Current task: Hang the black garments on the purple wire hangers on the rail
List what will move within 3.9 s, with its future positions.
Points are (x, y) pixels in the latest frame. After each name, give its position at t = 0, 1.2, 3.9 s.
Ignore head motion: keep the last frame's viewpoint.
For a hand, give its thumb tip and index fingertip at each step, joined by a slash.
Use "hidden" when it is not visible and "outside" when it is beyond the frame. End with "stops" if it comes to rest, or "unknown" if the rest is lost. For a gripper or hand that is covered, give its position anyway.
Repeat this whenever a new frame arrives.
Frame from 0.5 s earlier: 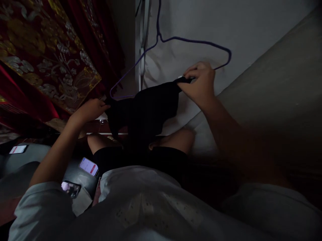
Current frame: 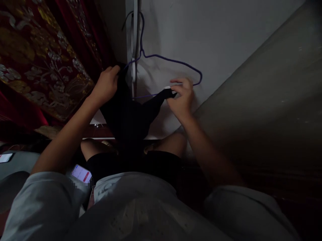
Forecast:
black garment: (132, 117) (134, 111) (148, 118)
purple wire hanger: (143, 55) (140, 60) (114, 62)
left hand: (119, 72)/(121, 78) (107, 76)/(112, 83) (93, 74)/(95, 68)
right hand: (167, 92)/(168, 93) (178, 72)/(178, 75) (182, 106)/(178, 114)

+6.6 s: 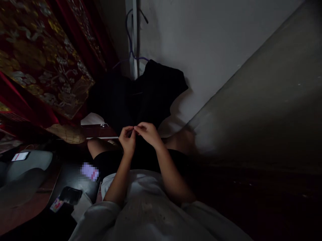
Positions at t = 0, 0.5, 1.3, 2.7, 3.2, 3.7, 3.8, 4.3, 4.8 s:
black garment: (137, 100) (137, 97) (135, 98) (132, 99) (147, 108) (135, 136) (135, 139) (139, 122) (141, 114)
left hand: (136, 129)/(133, 128) (138, 128)/(136, 126) (137, 129)/(135, 126) (87, 75)/(89, 74) (125, 123)/(123, 125) (139, 119)/(139, 119) (133, 118)/(136, 119) (123, 129)/(124, 130) (104, 109)/(102, 115)
right hand: (134, 127)/(136, 130) (137, 127)/(138, 130) (137, 125)/(140, 127) (136, 103)/(140, 108) (140, 125)/(142, 129) (136, 124)/(130, 125) (131, 130)/(130, 129) (146, 89)/(147, 90) (160, 86)/(167, 91)

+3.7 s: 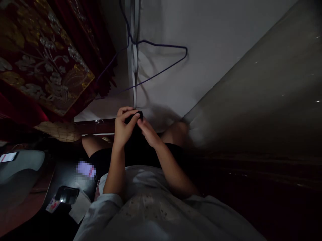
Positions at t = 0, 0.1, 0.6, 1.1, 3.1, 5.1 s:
black garment: (135, 133) (135, 136) (138, 117) (141, 108) (143, 96) (139, 96)
purple wire hanger: (131, 42) (131, 42) (131, 42) (131, 44) (130, 43) (160, 37)
left hand: (140, 114)/(139, 114) (133, 113)/(136, 114) (121, 126)/(122, 126) (99, 104)/(98, 110) (100, 69)/(101, 72) unknown
right hand: (137, 119)/(129, 120) (131, 126)/(129, 125) (145, 81)/(147, 82) (160, 78)/(169, 83) (181, 63)/(165, 74) (166, 78)/(176, 53)

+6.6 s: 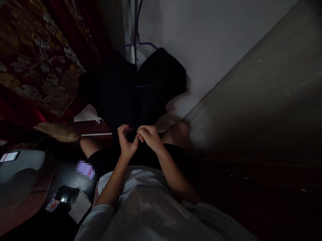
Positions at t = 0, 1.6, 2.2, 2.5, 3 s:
black garment: (135, 94) (138, 102) (147, 128) (146, 139) (133, 124)
right hand: (140, 132)/(139, 137) (141, 111)/(141, 117) (137, 124)/(136, 118) (145, 125)/(144, 126) (138, 91)/(141, 95)

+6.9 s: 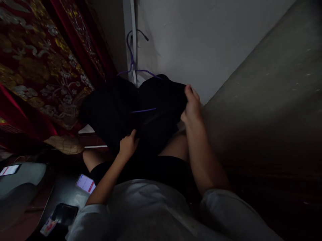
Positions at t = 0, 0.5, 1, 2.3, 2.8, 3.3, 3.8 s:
black garment: (137, 117) (136, 111) (135, 109) (138, 117) (137, 110) (144, 108) (140, 148)
left hand: (137, 139)/(136, 130) (138, 144)/(127, 134) (141, 146)/(140, 140) (139, 98)/(137, 99) (92, 78)/(97, 79) (110, 128)/(114, 129) (135, 128)/(137, 128)
right hand: (188, 83)/(182, 85) (135, 141)/(139, 142) (141, 142)/(143, 146) (139, 96)/(144, 105) (141, 109)/(145, 116) (146, 128)/(150, 133) (135, 141)/(134, 132)

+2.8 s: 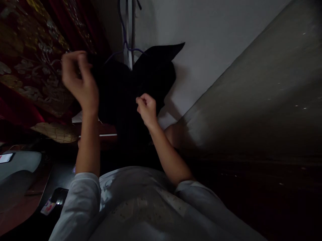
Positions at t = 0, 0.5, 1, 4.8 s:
black garment: (131, 97) (139, 95) (133, 137) (142, 106)
left hand: (77, 55)/(83, 57) (103, 116)/(107, 117) (128, 116)/(130, 117) (102, 71)/(98, 77)
right hand: (135, 96)/(139, 103) (140, 116)/(144, 121) (129, 130)/(128, 120) unknown

